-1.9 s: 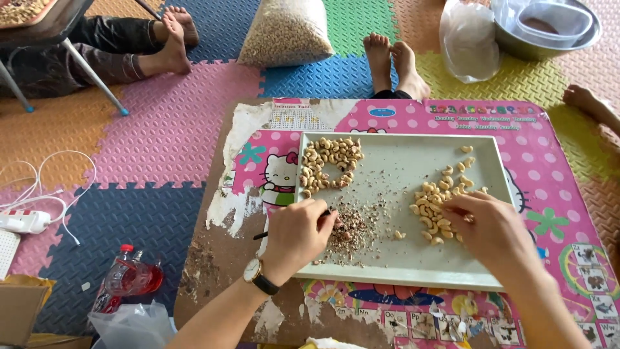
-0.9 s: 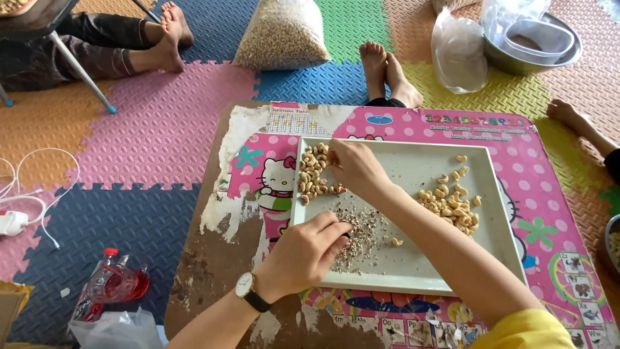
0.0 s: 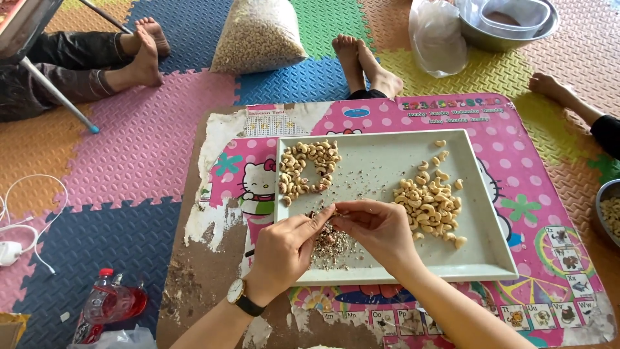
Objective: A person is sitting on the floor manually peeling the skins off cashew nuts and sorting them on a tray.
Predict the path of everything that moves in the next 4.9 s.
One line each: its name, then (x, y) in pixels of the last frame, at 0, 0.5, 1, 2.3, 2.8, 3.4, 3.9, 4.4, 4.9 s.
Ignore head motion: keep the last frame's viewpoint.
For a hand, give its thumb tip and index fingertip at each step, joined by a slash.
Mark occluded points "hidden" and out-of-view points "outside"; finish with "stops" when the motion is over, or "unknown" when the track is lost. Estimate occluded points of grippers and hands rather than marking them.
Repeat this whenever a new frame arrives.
left hand: (309, 235)/(332, 204) (310, 229)/(333, 205) (315, 226)/(316, 222) (314, 229)/(334, 204) (317, 234)/(336, 204) (313, 228)/(334, 204) (316, 230)/(330, 201) (319, 228)/(337, 209) (309, 228)/(332, 200)
right hand: (340, 227)/(336, 209) (339, 227)/(336, 209) (347, 216)/(335, 202) (350, 218)/(340, 211) (347, 222)/(336, 211) (346, 221)/(340, 215) (344, 224)/(334, 212) (346, 224)/(341, 210) (350, 220)/(339, 211)

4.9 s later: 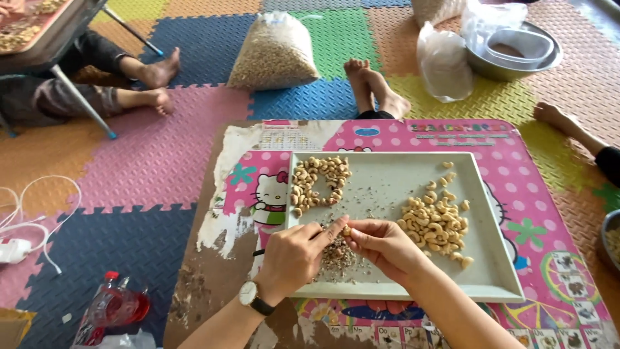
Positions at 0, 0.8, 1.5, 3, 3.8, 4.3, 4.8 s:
left hand: (319, 240)/(343, 214) (319, 246)/(346, 219) (323, 242)/(344, 219) (316, 245)/(344, 222) stops

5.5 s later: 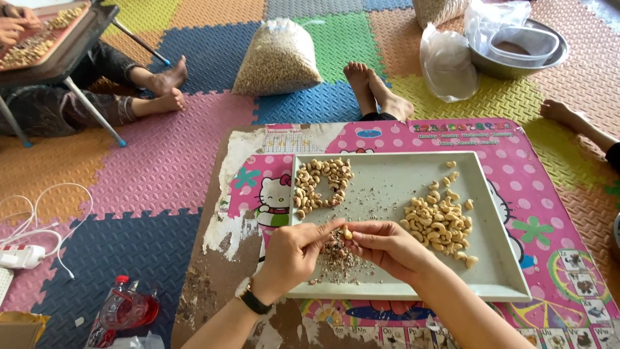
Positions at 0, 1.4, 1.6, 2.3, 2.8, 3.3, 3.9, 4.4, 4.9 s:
left hand: (325, 238)/(344, 218) (325, 235)/(348, 219) (325, 239)/(348, 220) (329, 237)/(340, 217) (335, 237)/(338, 221) (328, 247)/(351, 223) (327, 248)/(351, 227) (329, 240)/(329, 226) (330, 251)/(324, 253)
right hand: (360, 237)/(347, 228) (360, 235)/(348, 229) (360, 237)/(348, 229) (359, 239)/(348, 228) (350, 246)/(349, 225) (352, 247)/(352, 230) (351, 249)/(351, 230) (383, 230)/(374, 222) (343, 189)/(333, 181)

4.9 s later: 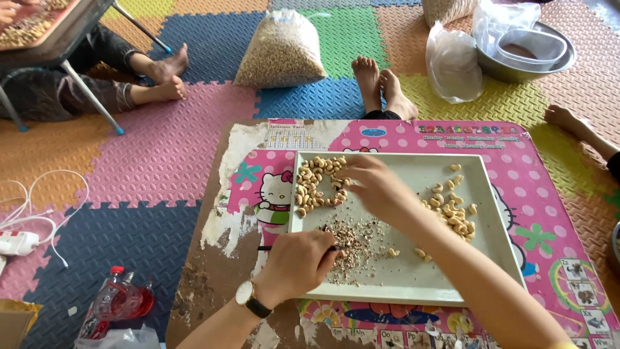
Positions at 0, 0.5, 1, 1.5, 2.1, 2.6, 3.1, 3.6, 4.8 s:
left hand: (333, 249)/(327, 251) (332, 243)/(333, 233) (337, 241)/(348, 209) (338, 245)/(351, 209) (335, 245)/(353, 211) stops
right hand: (347, 187)/(337, 179) (312, 177)/(309, 167) (360, 233)/(349, 219) (359, 240)/(353, 220) (359, 240)/(354, 220) stops

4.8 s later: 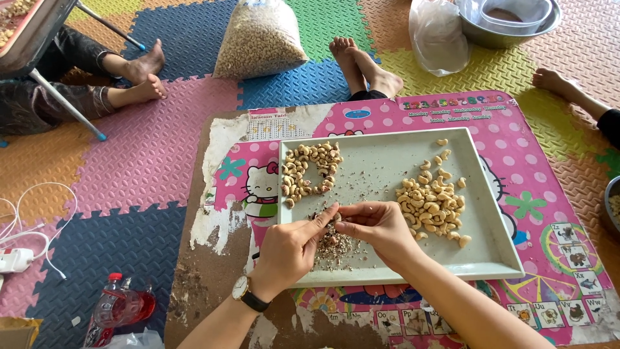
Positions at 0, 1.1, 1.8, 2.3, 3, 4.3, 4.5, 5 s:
left hand: (314, 235)/(336, 202) (312, 231)/(336, 204) (319, 232)/(336, 200) (314, 232)/(335, 200) (319, 230)/(328, 203) (314, 226)/(335, 199) (314, 220)/(333, 200) (321, 228)/(328, 197)

